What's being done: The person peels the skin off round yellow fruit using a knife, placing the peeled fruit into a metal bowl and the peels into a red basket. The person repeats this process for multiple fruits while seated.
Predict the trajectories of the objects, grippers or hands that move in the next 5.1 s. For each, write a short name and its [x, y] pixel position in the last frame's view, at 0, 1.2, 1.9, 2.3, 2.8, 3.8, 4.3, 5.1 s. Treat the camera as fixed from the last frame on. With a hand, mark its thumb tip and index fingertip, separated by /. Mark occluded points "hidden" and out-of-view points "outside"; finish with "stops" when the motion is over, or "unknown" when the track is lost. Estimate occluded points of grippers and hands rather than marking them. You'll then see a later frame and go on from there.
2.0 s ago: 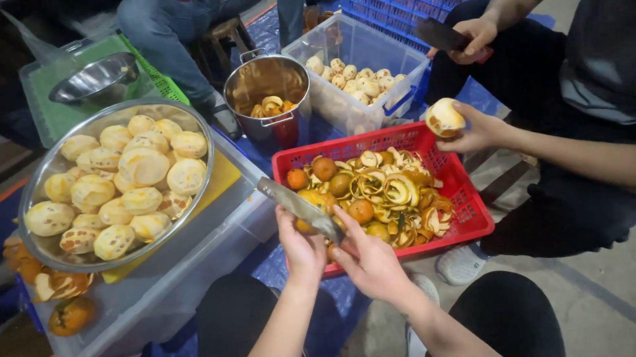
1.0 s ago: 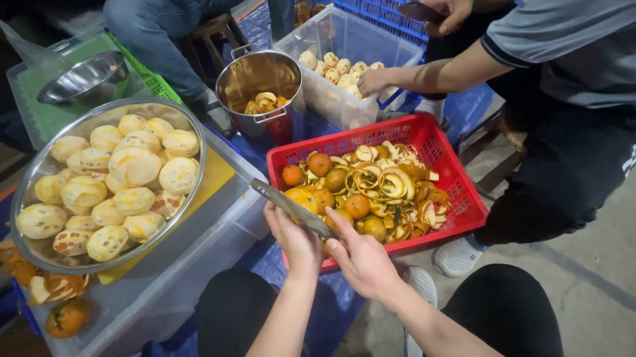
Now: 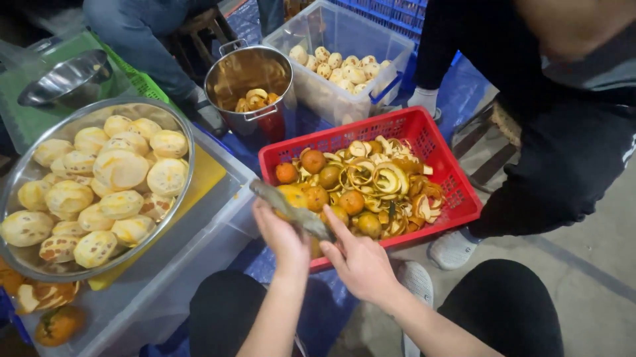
round yellow fruit: [290, 201] [302, 214] [299, 213] [297, 215] [312, 222] [315, 230] [333, 205] [312, 207]
broad steel knife: [293, 210] [304, 207] [334, 201] [295, 213] [299, 212] [306, 242] [320, 198] [319, 217]
left hand: [271, 201]/[273, 196] [289, 190]/[295, 186] [275, 194]/[286, 190] [277, 195]/[291, 192] [285, 201]/[301, 196] [314, 207]/[332, 221] [324, 214]/[313, 199] [333, 230]/[305, 183]
right hand: [325, 242]/[326, 203] [335, 238]/[331, 207] [351, 212]/[336, 192] [327, 242]/[319, 203] [336, 246]/[330, 207] [348, 258]/[334, 215] [364, 233]/[352, 204] [354, 243]/[346, 208]

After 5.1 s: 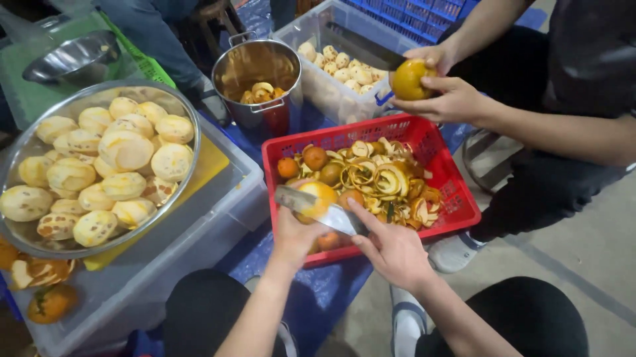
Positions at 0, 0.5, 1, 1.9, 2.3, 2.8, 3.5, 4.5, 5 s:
round yellow fruit: [315, 201] [315, 201] [333, 231] [307, 210] [321, 219] [338, 232] [326, 215] [320, 213] [319, 215]
left hand: [335, 225]/[309, 177] [339, 233]/[317, 183] [347, 267]/[344, 201] [336, 235]/[312, 183] [343, 251]/[333, 190] [349, 263]/[338, 195] [353, 245]/[335, 187] [345, 236]/[320, 180] [340, 252]/[329, 187]
right hand: [355, 239]/[349, 205] [360, 235]/[353, 199] [363, 241]/[346, 206] [361, 244]/[351, 204] [368, 241]/[355, 202] [368, 237]/[347, 208] [368, 239]/[353, 204] [359, 240]/[346, 204] [368, 238]/[351, 202]

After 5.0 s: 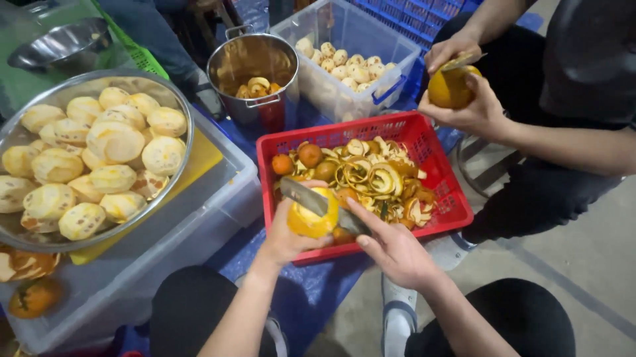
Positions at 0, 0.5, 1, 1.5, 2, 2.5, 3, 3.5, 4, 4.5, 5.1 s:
round yellow fruit: [314, 212] [310, 215] [323, 218] [318, 211] [307, 207] [313, 218] [318, 220] [305, 208] [309, 213] [324, 231] [302, 205]
left hand: [334, 250]/[324, 184] [331, 252]/[325, 187] [338, 258]/[326, 190] [344, 238]/[312, 183] [330, 241]/[310, 181] [336, 249]/[324, 187] [327, 258]/[317, 183] [331, 229]/[301, 179] [328, 243]/[307, 182] [328, 261]/[329, 195] [336, 224]/[314, 190]
right hand: [362, 237]/[346, 200] [363, 236]/[344, 202] [358, 230]/[338, 195] [349, 235]/[338, 198] [353, 239]/[341, 202] [359, 239]/[341, 199] [366, 237]/[346, 200] [351, 240]/[336, 204] [356, 235]/[337, 198] [366, 238]/[343, 202] [355, 240]/[344, 203]

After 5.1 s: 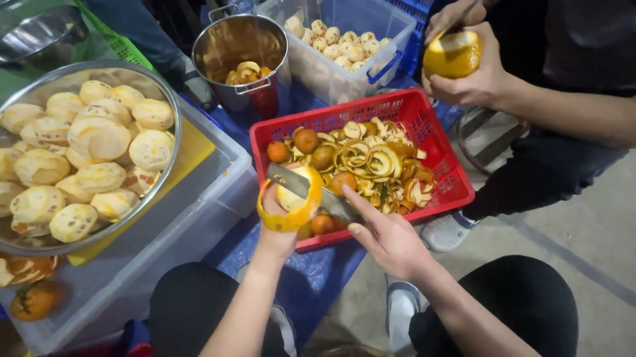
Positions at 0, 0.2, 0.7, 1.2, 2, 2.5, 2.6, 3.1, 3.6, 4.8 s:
round yellow fruit: [298, 193] [313, 199] [300, 197] [314, 202] [310, 187] [314, 194] [311, 199] [315, 206] [320, 193] [322, 190]
broad steel knife: [311, 192] [310, 183] [312, 184] [324, 182] [318, 182] [317, 181] [320, 189] [321, 193] [315, 172] [329, 172]
left hand: [334, 211]/[310, 178] [338, 217]/[319, 176] [330, 222]/[306, 172] [333, 221]/[320, 175] [344, 206]/[322, 166] [335, 216]/[320, 167] [334, 224]/[320, 169] [332, 233]/[328, 173] [345, 211]/[326, 176] [341, 218]/[326, 169]
right hand: [355, 227]/[342, 189] [354, 222]/[340, 185] [358, 225]/[341, 188] [367, 215]/[343, 180] [359, 220]/[351, 181] [365, 222]/[349, 186] [363, 219]/[346, 183] [376, 221]/[351, 190] [356, 213]/[338, 179] [364, 207]/[348, 172]

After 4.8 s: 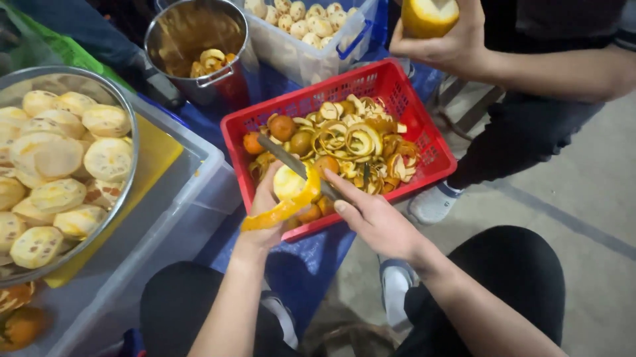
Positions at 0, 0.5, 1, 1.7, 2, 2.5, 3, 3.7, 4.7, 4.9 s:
round yellow fruit: [295, 183] [308, 182] [289, 173] [307, 183] [310, 188] [284, 185] [282, 190] [275, 188] [279, 184] [285, 187]
broad steel knife: [296, 166] [303, 158] [302, 171] [307, 155] [319, 152] [369, 173] [287, 161] [262, 193] [272, 177] [271, 178]
left hand: [317, 210]/[297, 161] [327, 197]/[298, 166] [307, 182]/[278, 152] [309, 201]/[294, 151] [312, 205]/[301, 155] [300, 205]/[276, 164] [310, 202]/[267, 169] [293, 190]/[257, 174] [305, 199]/[269, 175] [313, 203]/[274, 168]
right hand: [336, 197]/[317, 163] [342, 198]/[326, 166] [338, 209]/[330, 172] [342, 191]/[324, 164] [341, 171]/[326, 159] [371, 196]/[385, 166] [334, 203]/[322, 165] [301, 225]/[294, 181] [314, 213]/[304, 171] [318, 210]/[306, 169]

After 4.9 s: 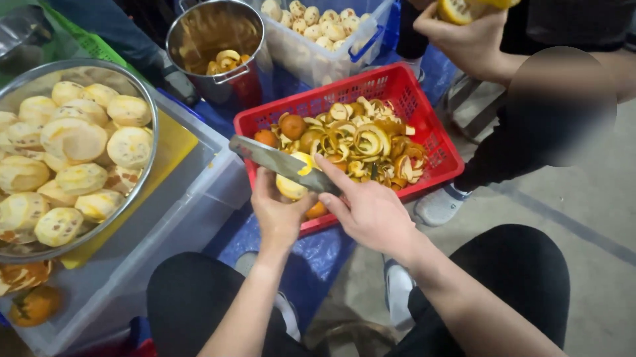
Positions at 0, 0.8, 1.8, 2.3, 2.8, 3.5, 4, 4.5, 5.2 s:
round yellow fruit: [296, 177] [305, 183] [298, 175] [296, 175] [298, 175] [296, 170] [294, 171] [309, 177] [281, 172]
broad steel knife: [283, 166] [287, 162] [286, 180] [286, 174] [289, 163] [297, 155] [293, 161] [311, 142] [296, 151]
left hand: [323, 193]/[285, 158] [326, 211]/[302, 162] [318, 198]/[286, 160] [314, 195]/[280, 156] [312, 195]/[281, 158] [317, 189]/[277, 153] [316, 195]/[279, 154] [331, 194]/[291, 155] [265, 161]/[271, 155]
right hand: [328, 198]/[318, 158] [337, 191]/[323, 154] [333, 199]/[312, 169] [326, 207]/[319, 169] [320, 202]/[317, 166] [335, 190]/[323, 158] [330, 196]/[318, 161] [341, 176]/[332, 151] [340, 185]/[323, 159]

